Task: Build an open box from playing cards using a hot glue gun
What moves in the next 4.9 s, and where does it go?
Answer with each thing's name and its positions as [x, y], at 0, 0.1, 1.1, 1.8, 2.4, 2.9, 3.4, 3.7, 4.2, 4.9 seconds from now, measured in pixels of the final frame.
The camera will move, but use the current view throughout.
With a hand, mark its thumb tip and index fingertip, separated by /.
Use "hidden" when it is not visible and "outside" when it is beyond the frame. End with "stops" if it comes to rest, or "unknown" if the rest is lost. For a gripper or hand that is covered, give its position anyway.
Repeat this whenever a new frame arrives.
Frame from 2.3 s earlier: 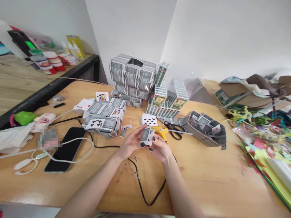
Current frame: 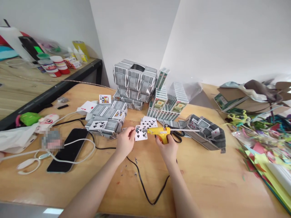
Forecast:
yellow hot glue gun: [161, 133] [161, 133] [165, 132] [160, 135] [160, 140] stops
nine of spades playing card: [140, 133] [141, 133] [139, 131] [126, 123] [123, 121] [123, 121] [134, 127] [139, 130] [141, 134] [137, 137]
small cut strip of playing card: hidden hidden hidden hidden hidden hidden [148, 129] [146, 128] [142, 129] hidden
left hand: [135, 131]/[136, 131] [136, 132]/[137, 131] [133, 130]/[134, 129] [119, 125]/[118, 125] [115, 123]/[115, 122] [116, 123]/[116, 121] [127, 127]/[128, 126] [133, 130]/[133, 128] [136, 133]/[138, 128] [139, 132]/[140, 129]
right hand: [158, 137]/[163, 140] [159, 137]/[162, 140] [163, 137]/[166, 143] [159, 139]/[163, 141] [137, 137]/[136, 137] [130, 129]/[130, 127] [153, 125]/[152, 126] [150, 127]/[151, 126] [150, 126]/[149, 126] [146, 129]/[144, 130]

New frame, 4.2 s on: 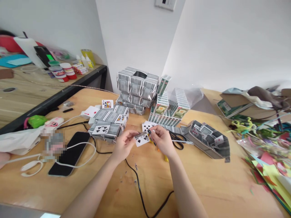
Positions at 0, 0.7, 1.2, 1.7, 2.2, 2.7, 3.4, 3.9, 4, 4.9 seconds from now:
nine of spades playing card: [142, 139] [138, 143] [139, 146] [140, 147] [142, 146] [145, 145] [212, 139] hidden hidden hidden
ten of spades playing card: [149, 126] [149, 126] [149, 126] [149, 126] [149, 126] [149, 126] [149, 126] [148, 127] [148, 127] [142, 132]
left hand: [137, 138]/[139, 133] [140, 138]/[141, 134] [140, 140]/[141, 138] [142, 141]/[140, 142] [141, 141]/[140, 143] [143, 141]/[143, 142] [135, 133]/[135, 136] [118, 132]/[124, 141] [118, 132]/[125, 141] [126, 133]/[130, 142]
right hand: [151, 132]/[150, 132] [147, 135]/[145, 135] [146, 136]/[144, 137] [146, 138]/[142, 139] [149, 134]/[147, 136] [152, 133]/[150, 137] [217, 133]/[221, 130] [152, 131]/[151, 130] [151, 131]/[151, 130] unknown

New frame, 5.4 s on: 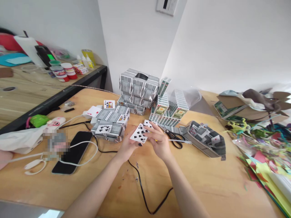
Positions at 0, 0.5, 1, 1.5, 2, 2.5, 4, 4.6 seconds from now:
ten of spades playing card: [140, 134] [139, 134] [146, 136] [147, 138] [147, 140] [148, 141] [153, 148] [153, 147]
left hand: [143, 143]/[143, 127] [142, 139]/[139, 129] [142, 137]/[142, 132] [143, 137]/[144, 135] [142, 139]/[142, 140] [142, 141]/[142, 147] [148, 149]/[144, 153] [150, 147]/[146, 153]
right hand: [149, 136]/[142, 136] [144, 140]/[143, 140] [150, 140]/[149, 141] [151, 140]/[150, 142] [152, 140]/[152, 144] [154, 140]/[154, 140] [152, 143]/[154, 146] [154, 141]/[153, 146]

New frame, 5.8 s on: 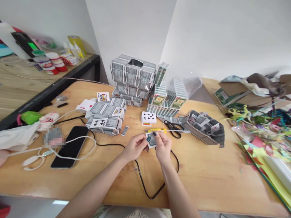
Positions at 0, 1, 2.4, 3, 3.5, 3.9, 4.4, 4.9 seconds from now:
yellow hot glue gun: [161, 131] [161, 131] [159, 133] [159, 126] [153, 126] [153, 125] [155, 125] [158, 131]
ten of spades playing card: [151, 140] [145, 134] [136, 128] [132, 126] [135, 128] [133, 128] [133, 127] [117, 125]
left hand: [150, 140]/[147, 146] [142, 133]/[139, 142] [134, 128]/[133, 126] [126, 125]/[128, 127] [128, 127]/[130, 131] [127, 127]/[129, 128] [126, 127]/[129, 126] [107, 129]/[110, 127]
right hand: [155, 133]/[152, 138] [148, 135]/[147, 128] [159, 136]/[166, 138] [157, 132]/[162, 131] [153, 132]/[159, 132] [155, 132]/[159, 133] [157, 132]/[160, 133] [160, 134]/[165, 133]

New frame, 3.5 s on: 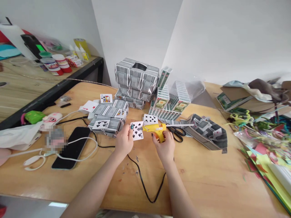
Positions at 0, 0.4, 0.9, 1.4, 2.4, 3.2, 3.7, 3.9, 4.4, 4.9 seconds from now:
yellow hot glue gun: [156, 130] [157, 129] [158, 128] [161, 134] [163, 141] stops
ten of spades playing card: [137, 131] [136, 130] [135, 130] [119, 127] [120, 125] [138, 132] [139, 134] [140, 135] [141, 137] [140, 141]
left hand: [131, 130]/[132, 134] [129, 130]/[132, 130] [128, 129]/[131, 129] [110, 131]/[113, 129] [111, 128]/[115, 130] [131, 130]/[134, 133] [133, 131]/[136, 132] [135, 131]/[138, 132] [134, 127]/[140, 130] [142, 137]/[143, 135]
right hand: [156, 135]/[161, 135] [157, 135]/[161, 137] [159, 135]/[162, 136] [161, 138]/[167, 136] [125, 138]/[125, 136] [150, 131]/[150, 133] [150, 131]/[151, 133] [151, 131]/[151, 133] [151, 132]/[151, 132] [148, 135]/[146, 135]

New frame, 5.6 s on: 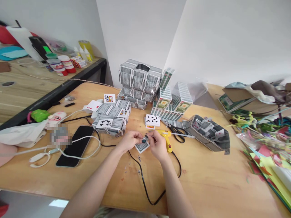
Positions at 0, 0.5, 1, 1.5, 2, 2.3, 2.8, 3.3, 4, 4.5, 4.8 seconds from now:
ten of spades playing card: [142, 145] [143, 145] [147, 139] [213, 136] hidden hidden hidden hidden hidden hidden hidden
black-suit number playing card: [153, 120] [153, 120] [153, 120] [153, 120] [153, 120] [153, 120] [152, 120] [152, 122] [142, 137] [147, 134] [149, 137]
left hand: [146, 141]/[144, 141] [146, 141]/[143, 141] [148, 138]/[148, 135] [143, 131]/[141, 136] [141, 131]/[137, 141] [140, 131]/[137, 140] [140, 130]/[136, 139] [143, 131]/[141, 121] [141, 136]/[147, 133] [144, 135]/[146, 128] [147, 135]/[148, 133]
right hand: [149, 137]/[147, 137] [149, 137]/[147, 137] [155, 133]/[154, 133] [217, 136]/[220, 138] [174, 121]/[171, 121] [158, 123]/[156, 119] [161, 122]/[159, 123] [157, 117]/[156, 118] [141, 147]/[144, 124] [149, 137]/[148, 128] [151, 136]/[149, 133]

